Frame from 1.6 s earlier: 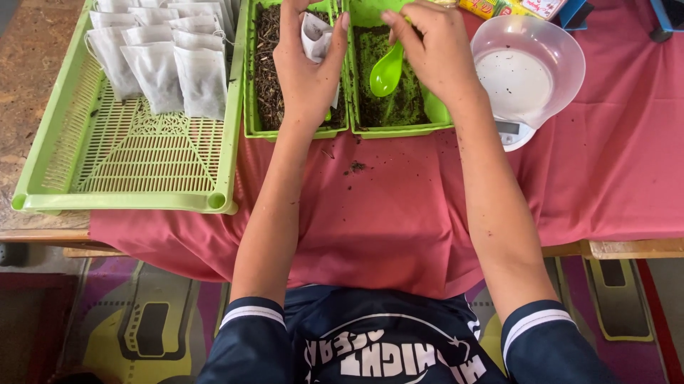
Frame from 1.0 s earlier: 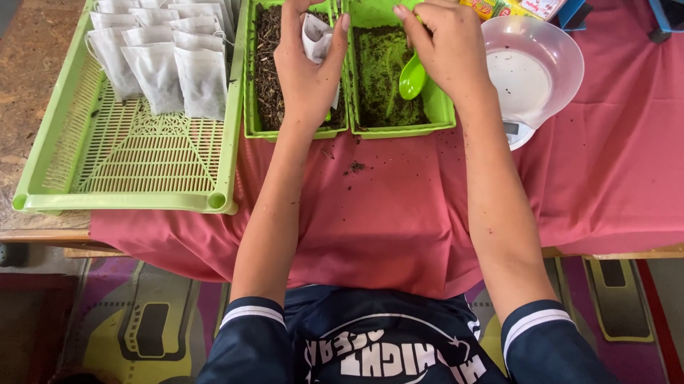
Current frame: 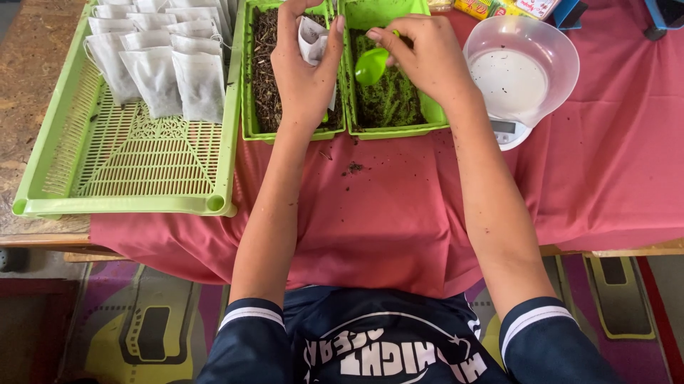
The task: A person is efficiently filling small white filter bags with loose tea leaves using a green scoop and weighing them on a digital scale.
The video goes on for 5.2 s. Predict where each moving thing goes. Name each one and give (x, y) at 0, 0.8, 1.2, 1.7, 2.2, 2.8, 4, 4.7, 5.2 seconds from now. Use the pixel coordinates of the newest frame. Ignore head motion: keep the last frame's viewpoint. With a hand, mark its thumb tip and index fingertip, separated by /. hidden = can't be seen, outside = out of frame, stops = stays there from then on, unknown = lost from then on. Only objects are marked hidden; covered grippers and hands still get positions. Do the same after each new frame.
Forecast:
white filter bag: (313, 43) (313, 44) (317, 45) (340, 45) (356, 57) (348, 54) (301, 46) (283, 52) (264, 38)
small green plastic scoop: (377, 59) (376, 59) (386, 93) (407, 50) (412, 28) (390, 32) (363, 59) stops
green plastic scoop: hidden hidden hidden hidden hidden hidden (320, 85) (313, 34) (316, 35)
left hand: (339, 21)/(322, 9) (338, 22)/(321, 8) (344, 24)/(327, 7) (364, 49)/(337, 8) (363, 71)/(360, 24) (357, 65)/(349, 11) (313, 42)/(298, 16) (278, 16)/(264, 42) (254, 31)/(255, 9)
right hand: (369, 33)/(379, 52) (379, 30)/(379, 49) (374, 41)/(380, 80) outside/(425, 17) outside/(433, 9) (404, 19)/(383, 23) (327, 128)/(315, 94) (315, 14)/(314, 18) (327, 22)/(311, 28)

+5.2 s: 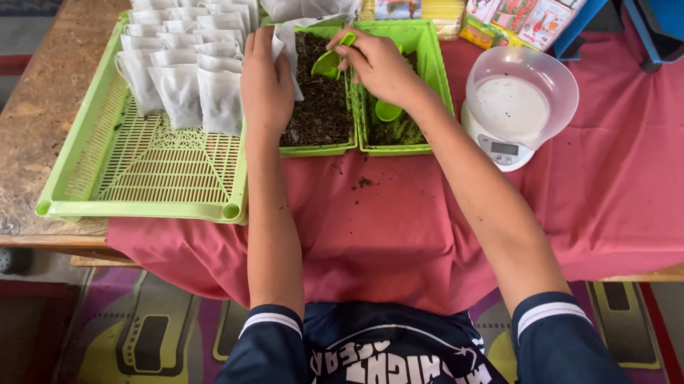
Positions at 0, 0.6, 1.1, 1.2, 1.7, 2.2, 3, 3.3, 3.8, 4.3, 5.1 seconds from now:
white filter bag: (286, 59) (272, 50) (262, 48) (260, 48) (260, 48) (288, 49) (301, 60) (306, 62) (313, 61) (314, 64) (298, 58)
green plastic scoop: (333, 58) (337, 25) (300, 33) (305, 42) (320, 31) (329, 31) (338, 41) (347, 37) (355, 26) (330, 30) (337, 51)
left hand: (278, 52)/(280, 34) (269, 46)/(266, 47) (259, 39)/(262, 50) (256, 39)/(261, 48) (257, 38)/(259, 50) (297, 50)/(283, 37) (314, 63)/(297, 55) (322, 58)/(306, 55) (328, 71)/(308, 52) (326, 80)/(306, 54) (311, 54)/(297, 54)
right hand: (345, 47)/(329, 52) (343, 9)/(339, 18) (300, 21)/(303, 31) (310, 29)/(313, 41) (332, 11)/(317, 3) (325, 22)/(320, 27) (327, 28)/(330, 48) (338, 23)/(342, 38) outside/(352, 7) (334, 1)/(327, 18) (341, 37)/(333, 43)

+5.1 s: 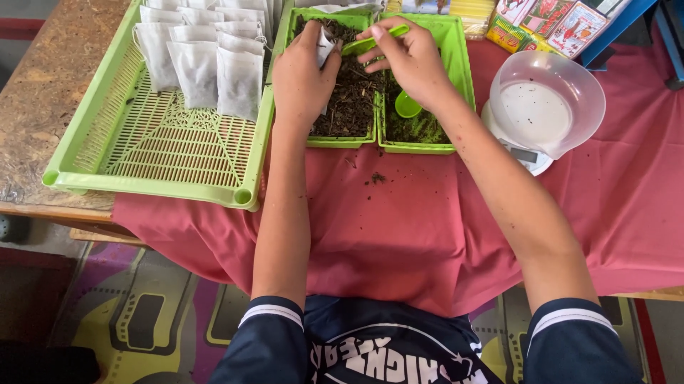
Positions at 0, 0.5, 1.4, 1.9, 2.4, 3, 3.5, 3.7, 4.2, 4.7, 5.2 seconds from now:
white filter bag: (324, 48) (326, 47) (325, 48) (325, 47) (301, 44) (303, 42) (303, 43) (310, 41) (315, 42) (333, 50) (349, 60)
green plastic scoop: (366, 44) (376, 32) (368, 36) (370, 46) (348, 84) (357, 30) (361, 41) (363, 44) (381, 42) (393, 31) (391, 30)
left hand: (337, 45)/(323, 44) (334, 53)/(322, 47) (335, 50)/(321, 43) (336, 44)/(322, 44) (302, 39)/(295, 32) (304, 39)/(298, 32) (306, 42)/(300, 31) (314, 42)/(304, 34) (323, 41)/(311, 37) (345, 61)/(335, 32) (354, 74)/(353, 32)
right hand: (372, 30)/(362, 35) (385, 13)/(377, 24) (372, 18)/(368, 27) (372, 29)/(368, 36) (349, 69)/(353, 72) (360, 20)/(358, 19) (366, 27)/(358, 36) (364, 25)/(359, 41) (381, 18)/(376, 42) outside/(405, 15) outside/(388, 24)

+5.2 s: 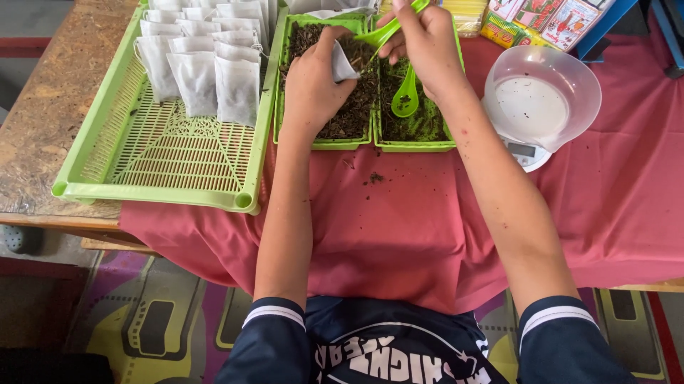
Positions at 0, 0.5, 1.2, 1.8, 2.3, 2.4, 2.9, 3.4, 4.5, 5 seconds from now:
white filter bag: (343, 64) (337, 60) (320, 47) (365, 50) (403, 21) (407, 20) (387, 41) (408, 33) (398, 46) (390, 28)
green plastic scoop: (383, 33) (376, 14) (365, 51) hidden hidden hidden hidden hidden hidden hidden
left hand: (349, 77)/(346, 37) (349, 67)/(329, 32) (335, 37)/(317, 4) (359, 32)/(360, 5) (391, 55)/(383, 33) (390, 58)/(386, 47) (394, 61)/(391, 35) (396, 71)/(392, 62) (384, 52)/(384, 50) (374, 43)/(367, 53)
right hand: (395, 1)/(379, 28) outside/(391, 6) (369, 35)/(377, 13) (375, 72)/(387, 89) (391, 67)/(395, 49) (393, 66)/(403, 39) (394, 75)/(396, 63) (409, 56)/(407, 38) (397, 70)/(402, 42) (407, 59)/(411, 56)

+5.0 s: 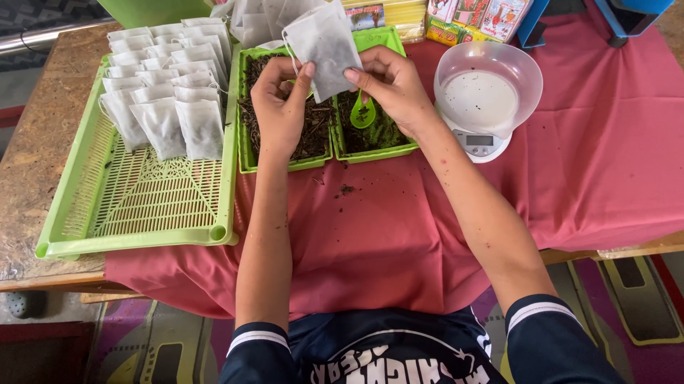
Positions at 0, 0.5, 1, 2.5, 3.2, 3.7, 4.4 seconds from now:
white filter bag: (324, 50) (331, 53) (339, 43) (297, 76) (296, 76) (300, 79) (487, 42)
left hand: (310, 66)/(307, 75) (331, 78)/(327, 60) (341, 83)/(332, 53) (333, 76)/(321, 69) (333, 78)/(321, 72) (335, 78)/(325, 76) (509, 47)/(498, 10)
right hand: (347, 75)/(351, 71) (346, 78)/(351, 74) (349, 70)/(353, 69) (485, 167)/(487, 163) (544, 157)/(530, 155) (545, 157)/(532, 155) (505, 19)/(512, 19)

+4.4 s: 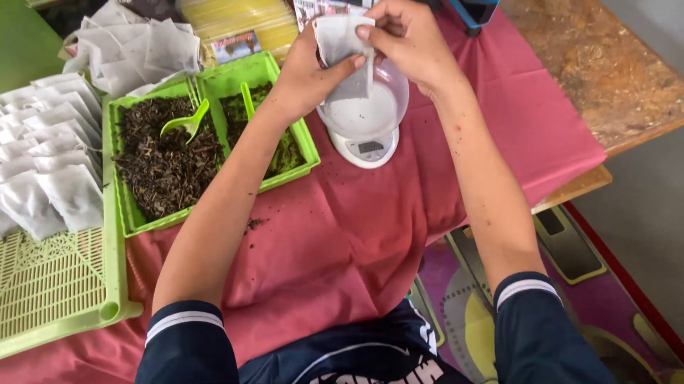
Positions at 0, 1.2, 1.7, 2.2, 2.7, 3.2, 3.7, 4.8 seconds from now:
white filter bag: (346, 53) (359, 63) (355, 67) (352, 64) (352, 61) (356, 47) (293, 38) (189, 103)
left hand: (364, 56)/(346, 23) (325, 41)/(324, 40) unknown
right hand: (356, 30)/(361, 29) (394, 24)/(392, 30) (398, 32)/(391, 44) (384, 32)/(378, 37) (366, 40)/(369, 44) (386, 14)/(391, 16) (298, 67)/(303, 46) (213, 142)/(221, 131)

